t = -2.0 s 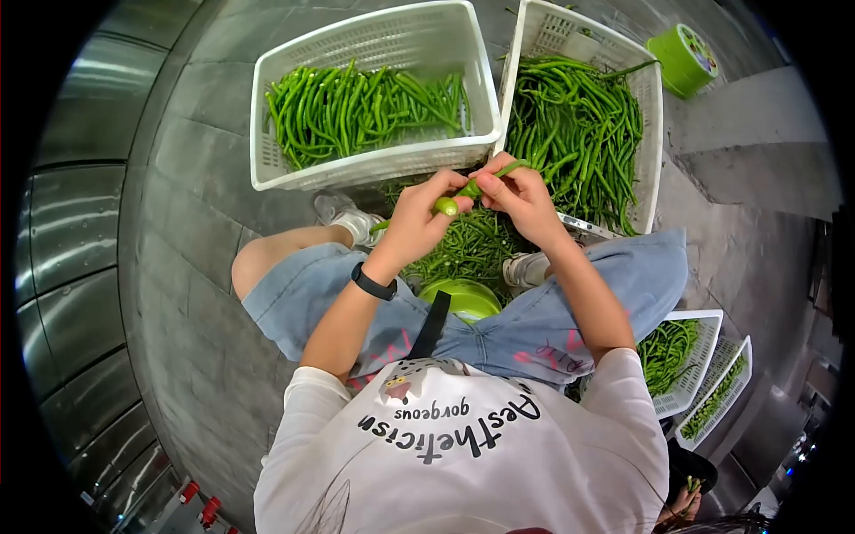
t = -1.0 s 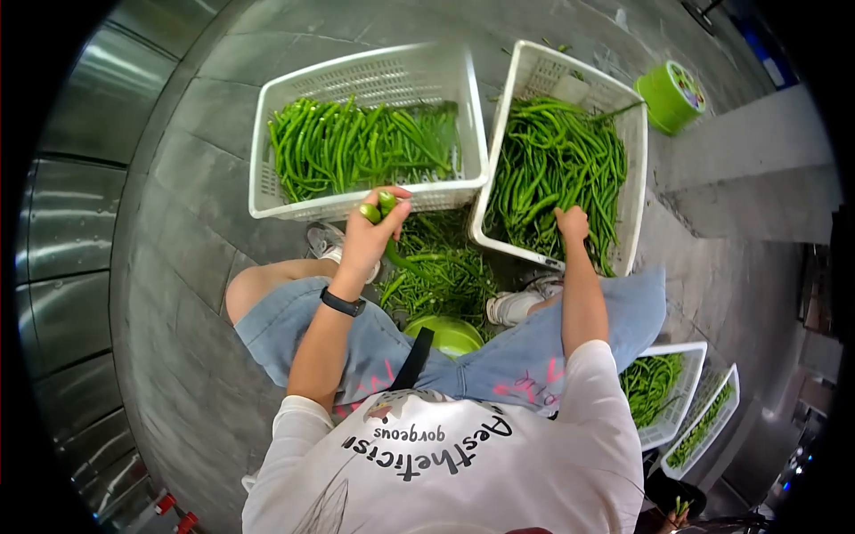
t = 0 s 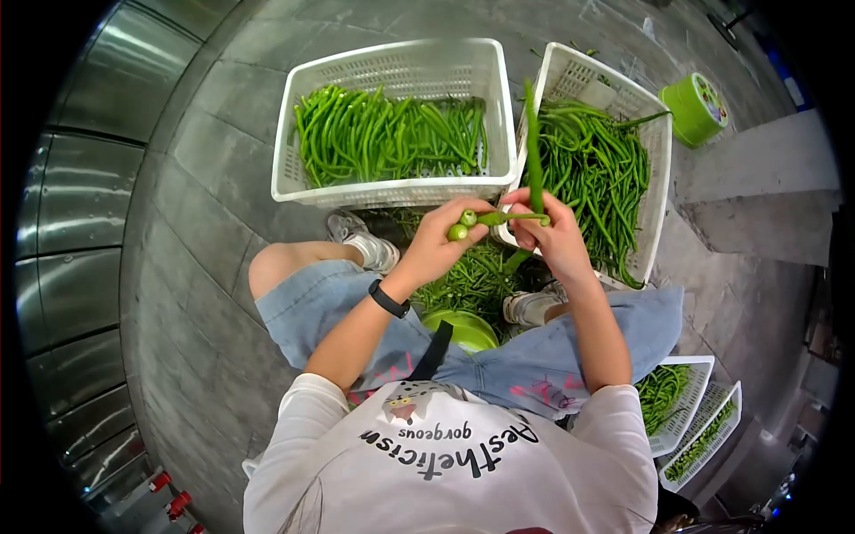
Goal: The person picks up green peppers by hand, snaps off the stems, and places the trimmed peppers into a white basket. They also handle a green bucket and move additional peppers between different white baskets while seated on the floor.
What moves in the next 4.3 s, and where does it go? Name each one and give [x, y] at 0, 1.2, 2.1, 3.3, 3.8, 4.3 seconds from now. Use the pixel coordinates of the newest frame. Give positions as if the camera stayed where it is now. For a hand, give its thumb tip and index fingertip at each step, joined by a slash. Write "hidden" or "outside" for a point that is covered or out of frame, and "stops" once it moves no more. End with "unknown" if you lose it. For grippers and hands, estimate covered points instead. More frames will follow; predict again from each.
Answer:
bunch of long green peppers: [464, 227] [464, 247] [456, 259] [452, 251] [409, 237] [431, 263]
bunch of long green peppers: [533, 190] [516, 211] [518, 227] [513, 215] [489, 216] [484, 253]
left hand: [486, 231]/[487, 210] [483, 245]/[485, 227] [483, 270]/[482, 259] [477, 250]/[476, 253] [438, 204]/[435, 207] [435, 198]/[462, 204]
right hand: [520, 212]/[512, 204] [504, 242]/[503, 239] [493, 260]/[492, 255] [488, 240]/[488, 242] [487, 236]/[472, 233] [474, 263]/[477, 237]

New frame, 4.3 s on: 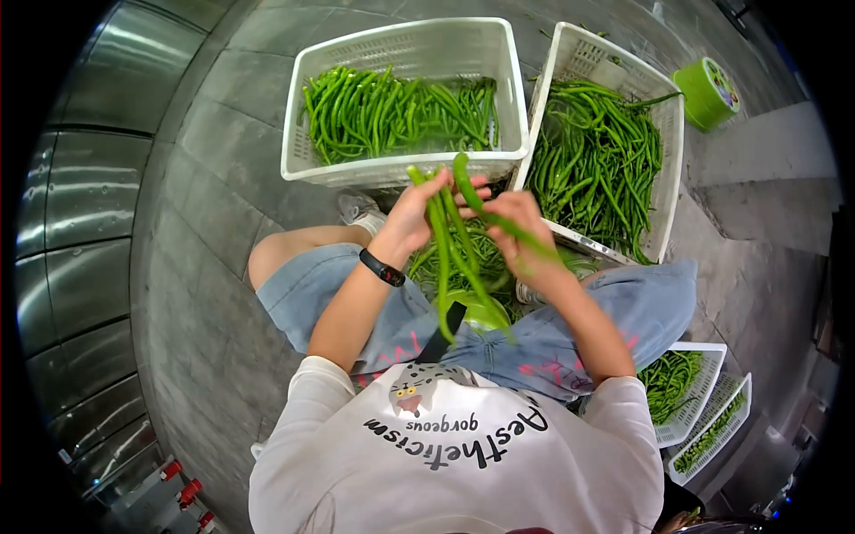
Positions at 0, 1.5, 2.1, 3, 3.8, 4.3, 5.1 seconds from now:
bunch of long green peppers: [442, 234] [399, 197] [418, 214] [398, 192] [460, 208] [463, 70] hidden
left hand: [446, 167]/[474, 174] [335, 137]/[357, 131] [379, 151]/[408, 151] [328, 150]/[346, 146] [490, 281]/[512, 271] [438, 246]/[467, 207] [465, 280]/[480, 245]
right hand: [487, 231]/[490, 204] [521, 247]/[510, 233] [456, 238]/[465, 255] [528, 180]/[520, 180] [469, 200]/[438, 204] [446, 81]/[481, 62] [548, 179]/[589, 185]

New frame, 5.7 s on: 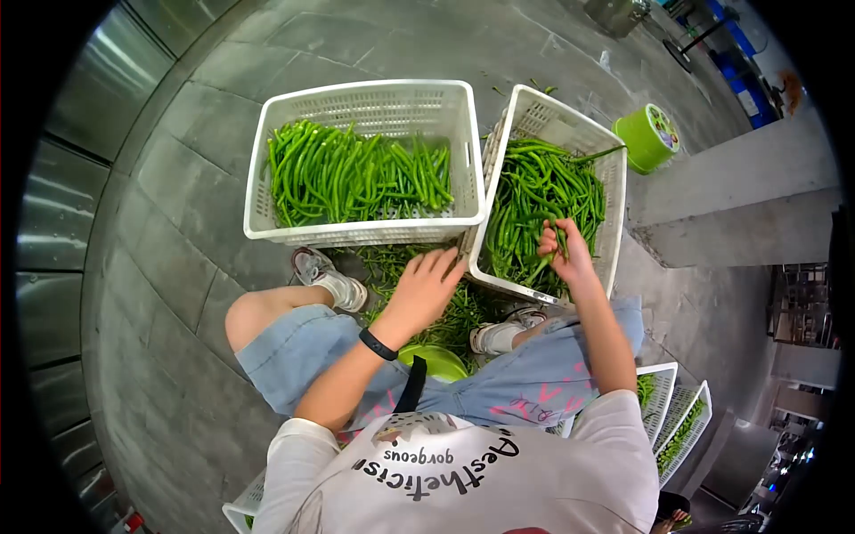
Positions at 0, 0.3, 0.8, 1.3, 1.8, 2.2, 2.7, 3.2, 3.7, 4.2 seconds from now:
bunch of long green peppers: [556, 238] [472, 254] [472, 274] [451, 279] [477, 305] [473, 291] [484, 281] [451, 286] [467, 308] [459, 309]
left hand: [449, 290]/[463, 263] [458, 287]/[476, 265] [465, 306]/[465, 292] [381, 226]/[409, 227] [457, 303]/[468, 290] [459, 299]/[469, 284] [462, 302]/[462, 290] [436, 261]/[445, 266] [445, 298]/[463, 283] [442, 313]/[465, 291]
right hand: [558, 220]/[549, 224] [482, 290]/[472, 294] [477, 299]/[472, 298] [453, 303]/[457, 308] [475, 286]/[472, 312] [476, 278]/[468, 298] [472, 290]/[468, 284] [462, 295]/[462, 305] [468, 298]/[456, 295] [470, 294]/[477, 296]

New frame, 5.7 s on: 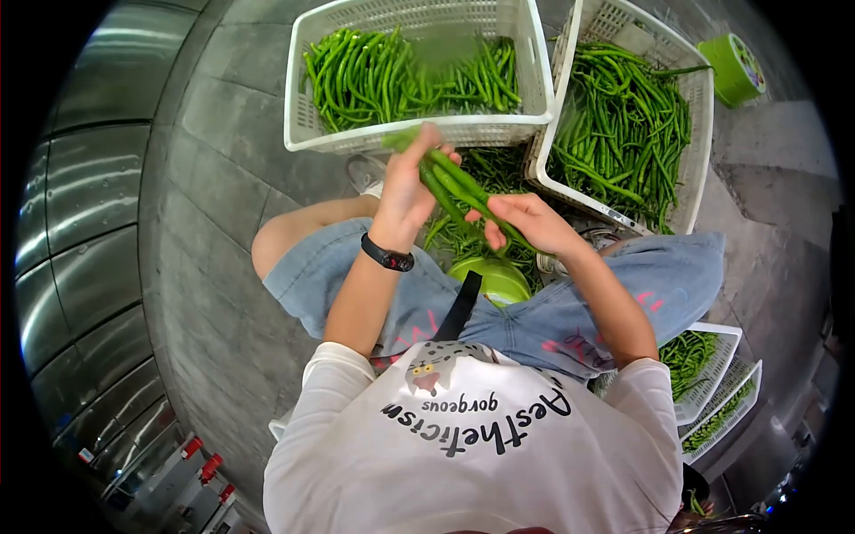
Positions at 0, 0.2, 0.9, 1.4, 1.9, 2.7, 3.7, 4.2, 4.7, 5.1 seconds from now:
bunch of long green peppers: [458, 188] [465, 186] [434, 190] [440, 201] [429, 173] [485, 60] hidden hidden hidden hidden
pair of long green peppers: hidden hidden hidden hidden hidden hidden [677, 91] [469, 165] [504, 178] [500, 165]
left hand: [427, 127]/[434, 137] [422, 126]/[433, 134] [350, 119]/[364, 119] [405, 127]/[416, 137] [458, 161]/[450, 154] [480, 238]/[505, 198] [527, 191]/[533, 173] [438, 129]/[457, 135] [479, 138]/[493, 135] [509, 181]/[488, 156]
right hand: [490, 204]/[474, 222] [500, 186]/[476, 215] [497, 199]/[484, 190] [503, 236]/[505, 230] [503, 201]/[493, 231] [519, 39]/[528, 37] [648, 81]/[646, 66] [533, 206]/[499, 174] [515, 168]/[511, 152] [514, 143]/[520, 157]

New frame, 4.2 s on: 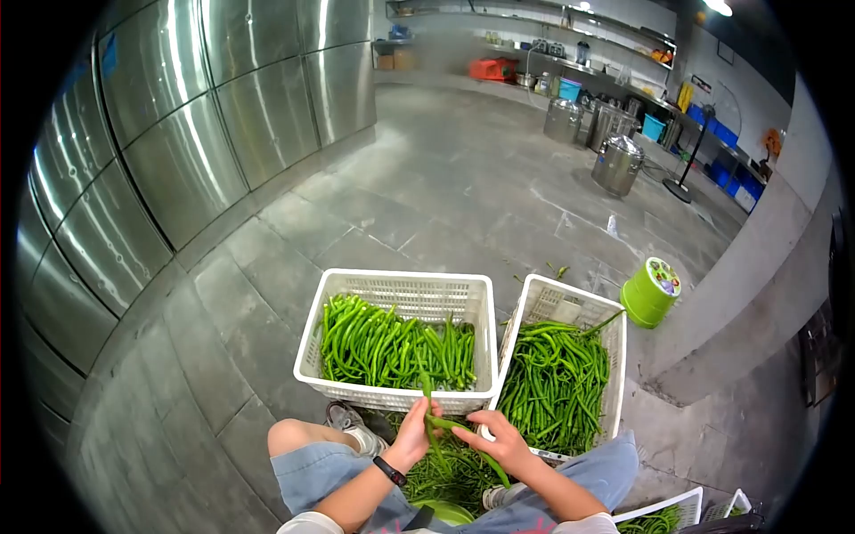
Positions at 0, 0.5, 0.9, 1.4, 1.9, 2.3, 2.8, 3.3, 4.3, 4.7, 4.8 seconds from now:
pair of long green peppers: [441, 422] [460, 431] [458, 424] [453, 449] [445, 470] [448, 470] [455, 460] [487, 427] [491, 441] [471, 444] [450, 440]
left hand: [422, 399]/[433, 404] [447, 407]/[455, 405] [463, 434]/[450, 418] [453, 466]/[447, 450] [445, 494]/[441, 481] [447, 493]/[444, 477] [458, 471]/[455, 455] [488, 441]/[489, 438] [489, 447]/[489, 440] [474, 417]/[483, 424] [441, 393]/[458, 398]
right hand: [478, 443]/[460, 425] [468, 425]/[466, 415] [468, 410]/[472, 419] [465, 443]/[467, 448] [458, 466]/[458, 468] [460, 467]/[460, 470] [467, 458]/[468, 462] [499, 428]/[498, 435] [499, 432]/[496, 437] [514, 420]/[508, 430] [501, 431]/[505, 446]

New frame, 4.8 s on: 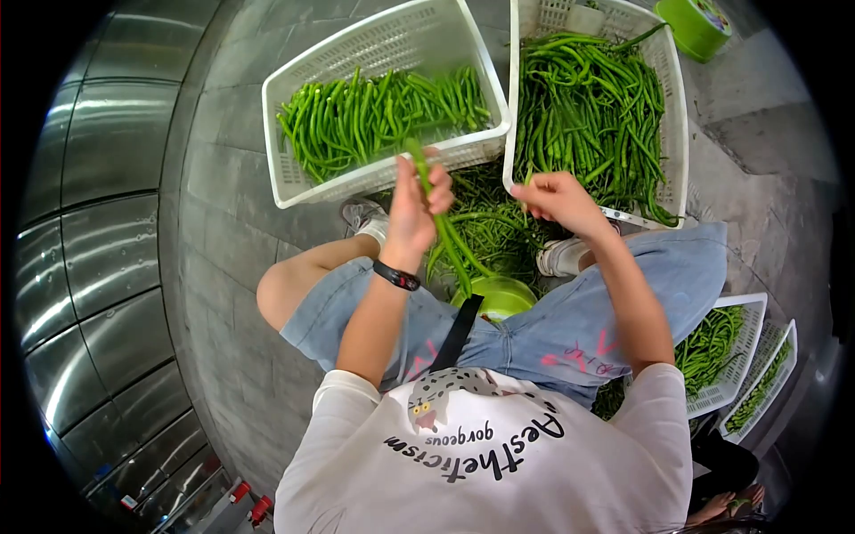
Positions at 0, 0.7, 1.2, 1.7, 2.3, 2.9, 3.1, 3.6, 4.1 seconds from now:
pair of long green peppers: [440, 220] [419, 209] [418, 214] [393, 206] [399, 182] [424, 98] hidden hidden hidden
long green pepper: hidden hidden hidden hidden hidden hidden hidden [545, 158] [507, 181]
left hand: [403, 155]/[434, 153] [370, 164]/[373, 174] [375, 167]/[375, 168] [327, 166]/[337, 161] [390, 136]/[397, 142] [423, 138]/[435, 117] [429, 153]/[440, 134] [469, 153]/[486, 142] [507, 195]/[502, 181]
right hand: [514, 190]/[529, 212] [474, 225]/[457, 228] [476, 235]/[476, 241] [534, 182]/[531, 188] [517, 214]/[517, 198] [620, 146]/[618, 132] [595, 160]/[573, 147] [525, 152]/[519, 137] [509, 173]/[518, 180]

